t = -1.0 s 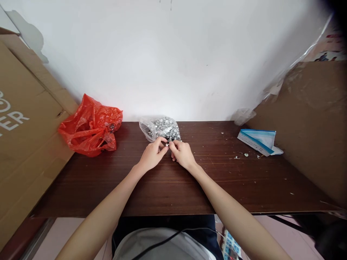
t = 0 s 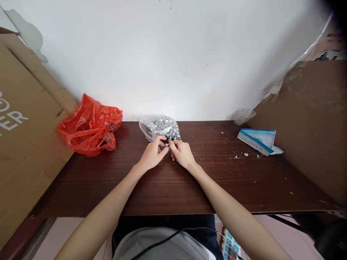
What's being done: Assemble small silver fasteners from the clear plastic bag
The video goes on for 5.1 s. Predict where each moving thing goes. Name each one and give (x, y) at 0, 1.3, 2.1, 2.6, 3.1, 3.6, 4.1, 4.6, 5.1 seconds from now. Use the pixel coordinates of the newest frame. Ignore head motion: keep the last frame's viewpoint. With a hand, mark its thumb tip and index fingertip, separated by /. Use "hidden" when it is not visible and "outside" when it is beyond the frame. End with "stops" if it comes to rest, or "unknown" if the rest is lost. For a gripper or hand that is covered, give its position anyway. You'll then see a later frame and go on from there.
left hand: (168, 148)/(168, 140) (168, 146)/(170, 143) (168, 143)/(169, 145) (166, 143)/(168, 150) (167, 143)/(168, 143) (168, 142)/(169, 144) (167, 142)/(166, 141) (169, 144)/(168, 145) (170, 145)/(169, 145)

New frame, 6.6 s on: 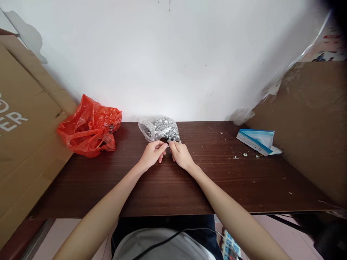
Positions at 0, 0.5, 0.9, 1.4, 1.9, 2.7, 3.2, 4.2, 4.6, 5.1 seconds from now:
right hand: (170, 141)/(172, 152) (169, 142)/(171, 153) (169, 142)/(171, 153) (169, 143)/(171, 154) (168, 143)/(171, 154) (167, 140)/(168, 148) (166, 142)/(166, 148) (167, 149)/(163, 145) stops

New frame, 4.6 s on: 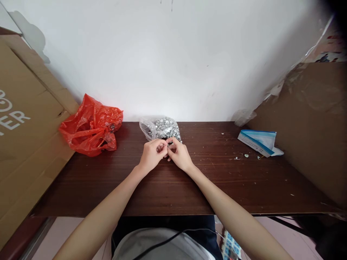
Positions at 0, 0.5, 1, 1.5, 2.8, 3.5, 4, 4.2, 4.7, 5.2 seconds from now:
small silver fastener: (169, 145) (170, 146) (168, 146) (169, 147) (169, 147) (168, 143) (168, 141) (166, 142) (164, 146) (162, 146)
left hand: (165, 148)/(167, 147) (166, 147)/(168, 145) (166, 147)/(169, 144) (167, 147)/(167, 147) (166, 145)/(169, 147) (164, 145)/(168, 140) (165, 145)/(168, 140) (164, 145)/(167, 140) (167, 148)/(170, 142) (162, 147)/(166, 145)

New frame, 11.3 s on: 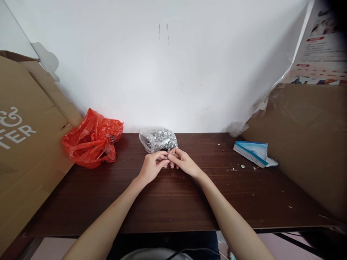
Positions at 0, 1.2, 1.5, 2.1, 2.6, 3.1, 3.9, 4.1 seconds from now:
left hand: (169, 161)/(170, 157) (168, 157)/(169, 152) (169, 160)/(169, 157) (169, 160)/(170, 164) (170, 161)/(169, 168) (169, 160)/(170, 165) (170, 158)/(169, 153) (169, 158)/(168, 152)

